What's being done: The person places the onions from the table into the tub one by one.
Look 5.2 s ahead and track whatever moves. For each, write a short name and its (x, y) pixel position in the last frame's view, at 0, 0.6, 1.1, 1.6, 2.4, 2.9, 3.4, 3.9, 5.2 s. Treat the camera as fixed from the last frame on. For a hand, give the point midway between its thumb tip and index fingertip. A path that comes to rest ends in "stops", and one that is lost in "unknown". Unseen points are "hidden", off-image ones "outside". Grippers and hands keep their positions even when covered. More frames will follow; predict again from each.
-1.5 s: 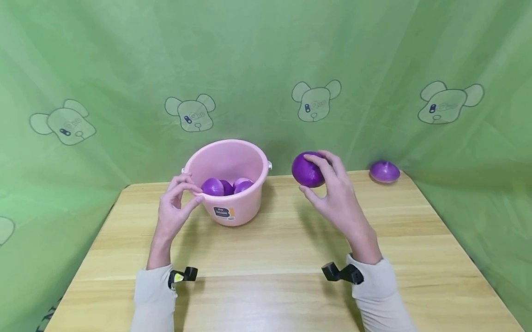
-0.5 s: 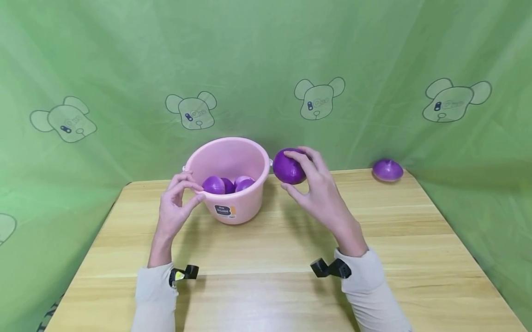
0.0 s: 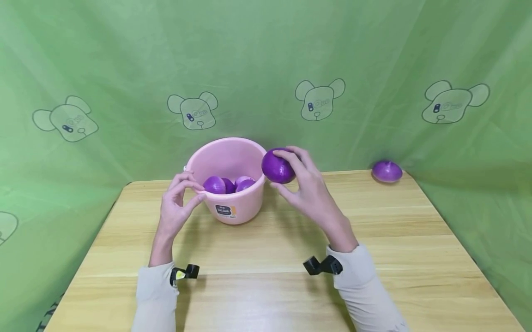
purple onion: (278, 165) (266, 165) (257, 165) (248, 165) (239, 166) (236, 168) (235, 176) (228, 185) (228, 185)
right hand: (286, 169) (274, 168) (265, 168) (256, 167) (247, 168) (244, 168) (243, 169) (247, 170) (298, 164)

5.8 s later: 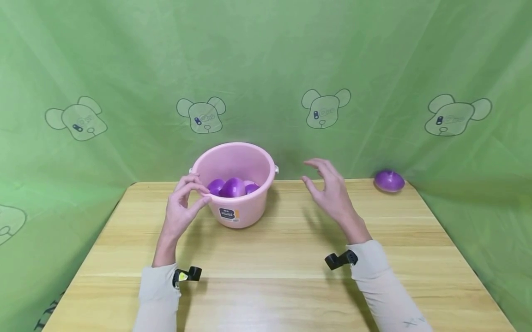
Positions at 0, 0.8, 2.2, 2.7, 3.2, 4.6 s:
right hand: (317, 170) (334, 168) (368, 162) (379, 163) (389, 164) (394, 174)

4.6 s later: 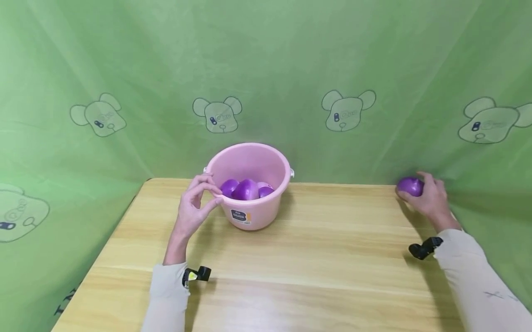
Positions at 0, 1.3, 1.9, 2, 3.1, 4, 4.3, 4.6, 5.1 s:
purple onion: (411, 188) (415, 187) (420, 180) (421, 179) (428, 172) (438, 167) (438, 167) (432, 167) (429, 167)
right hand: (419, 182) (421, 183) (428, 175) (430, 174) (435, 168) (444, 164) (442, 165) (436, 166) (433, 166)

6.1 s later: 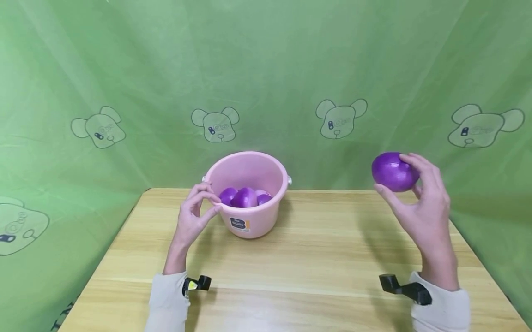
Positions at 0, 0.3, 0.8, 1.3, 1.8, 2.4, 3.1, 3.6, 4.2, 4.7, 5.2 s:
purple onion: (395, 172) (387, 172) (366, 173) (350, 173) (340, 172) (325, 172) (304, 173) (291, 172) (281, 170) (274, 170) (270, 171)
right hand: (401, 173) (393, 174) (371, 175) (357, 174) (348, 173) (332, 174) (311, 175) (299, 174) (290, 172) (284, 171) (280, 172)

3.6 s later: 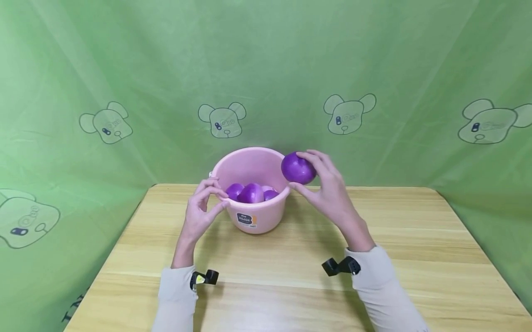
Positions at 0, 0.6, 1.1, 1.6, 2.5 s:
purple onion: (298, 168) (289, 166) (281, 166) (277, 167) (250, 177)
right hand: (306, 170) (298, 169) (291, 168) stops

